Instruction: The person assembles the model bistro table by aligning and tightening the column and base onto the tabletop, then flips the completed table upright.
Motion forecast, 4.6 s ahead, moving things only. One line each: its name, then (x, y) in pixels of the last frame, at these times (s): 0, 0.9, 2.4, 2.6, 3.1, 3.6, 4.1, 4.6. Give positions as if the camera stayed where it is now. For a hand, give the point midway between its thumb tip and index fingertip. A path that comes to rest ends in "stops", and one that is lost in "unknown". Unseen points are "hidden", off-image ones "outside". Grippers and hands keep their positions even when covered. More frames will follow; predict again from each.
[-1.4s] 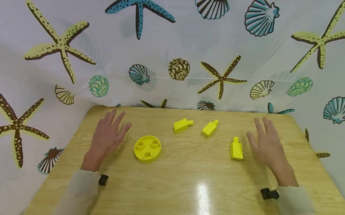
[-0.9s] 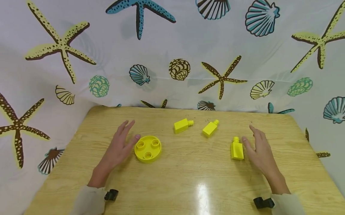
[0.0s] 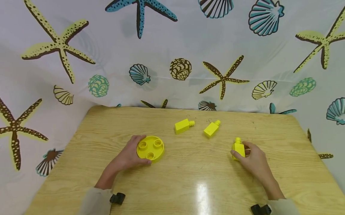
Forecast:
round yellow tabletop with three sockets: (150, 149) (165, 152) (183, 153) (183, 153) (183, 154) (183, 154) (187, 152) (188, 149)
yellow block leg with threaded tip: (238, 150) (237, 151) (225, 146) (224, 147) (218, 148) (214, 146) (211, 138) (205, 139)
left hand: (143, 144) (156, 147) (171, 149) (171, 149) (171, 149) (171, 148) (173, 146) (176, 144)
right hand: (222, 142) (222, 145) (214, 137) (213, 137) (208, 142) (205, 141) (202, 131) (195, 133)

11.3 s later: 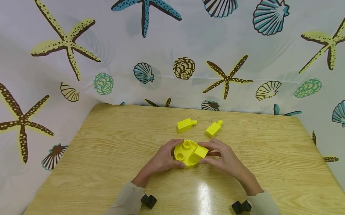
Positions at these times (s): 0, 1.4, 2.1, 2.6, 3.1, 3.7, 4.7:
yellow block leg with threaded tip: (199, 153) (199, 154) (198, 154) (198, 154) (199, 155) (185, 151) (179, 147)
yellow block leg with threaded tip: (214, 129) (214, 129) (214, 129) (213, 130) (212, 131) (219, 133) (223, 132)
left hand: (175, 147) (175, 147) (187, 147) (191, 147) (190, 148) (177, 145) (172, 141)
right hand: (188, 148) (189, 147) (201, 131) (199, 127) (197, 129) (202, 129) (209, 126)

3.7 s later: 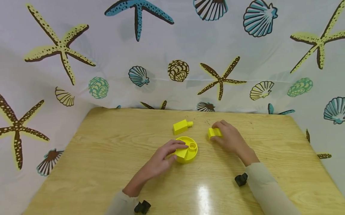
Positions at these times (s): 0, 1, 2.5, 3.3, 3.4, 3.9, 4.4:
yellow block leg with threaded tip: (182, 153) (175, 148) stops
yellow block leg with threaded tip: (215, 133) (218, 132) (198, 145) (196, 147) (196, 147) (195, 148) (194, 149)
left hand: (173, 147) (168, 143) (167, 140) unknown
right hand: (199, 130) (204, 127) (189, 140) (187, 142) stops

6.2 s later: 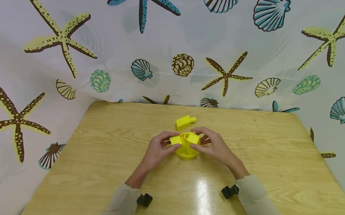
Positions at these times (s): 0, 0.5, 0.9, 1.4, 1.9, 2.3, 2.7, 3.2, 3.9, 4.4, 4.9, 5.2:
yellow block leg with threaded tip: (192, 142) (193, 141) (194, 140) (197, 140) (198, 141) (199, 143) stops
left hand: (170, 137) (170, 136) (170, 137) (170, 136) (170, 136) (170, 136) (169, 137) (169, 137) (169, 137) (175, 138) (191, 139) (191, 140)
right hand: (180, 136) (181, 135) (185, 134) (187, 134) (189, 136) (190, 139) (189, 140) (189, 142) (189, 142) (195, 133) (190, 121) (183, 119)

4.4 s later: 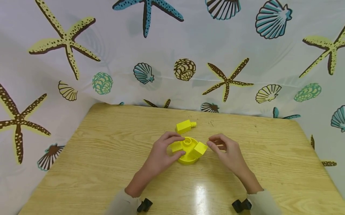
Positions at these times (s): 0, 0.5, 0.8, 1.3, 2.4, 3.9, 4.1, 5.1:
yellow block leg with threaded tip: (178, 148) (178, 148) (176, 145) (176, 140) (181, 133) (189, 132) stops
yellow block leg with threaded tip: (198, 150) (198, 150) (199, 149) (192, 156) (177, 152) (179, 148) stops
yellow block leg with threaded tip: (185, 127) (185, 127) (185, 127) (185, 126) (201, 123) (219, 137) (219, 138) (216, 140)
left hand: (175, 142) (191, 144) (191, 144) (184, 149) (172, 148) (171, 141) stops
right hand: (196, 138) (191, 125) (184, 124) (177, 122) (191, 122) (200, 130) (200, 131) (202, 135)

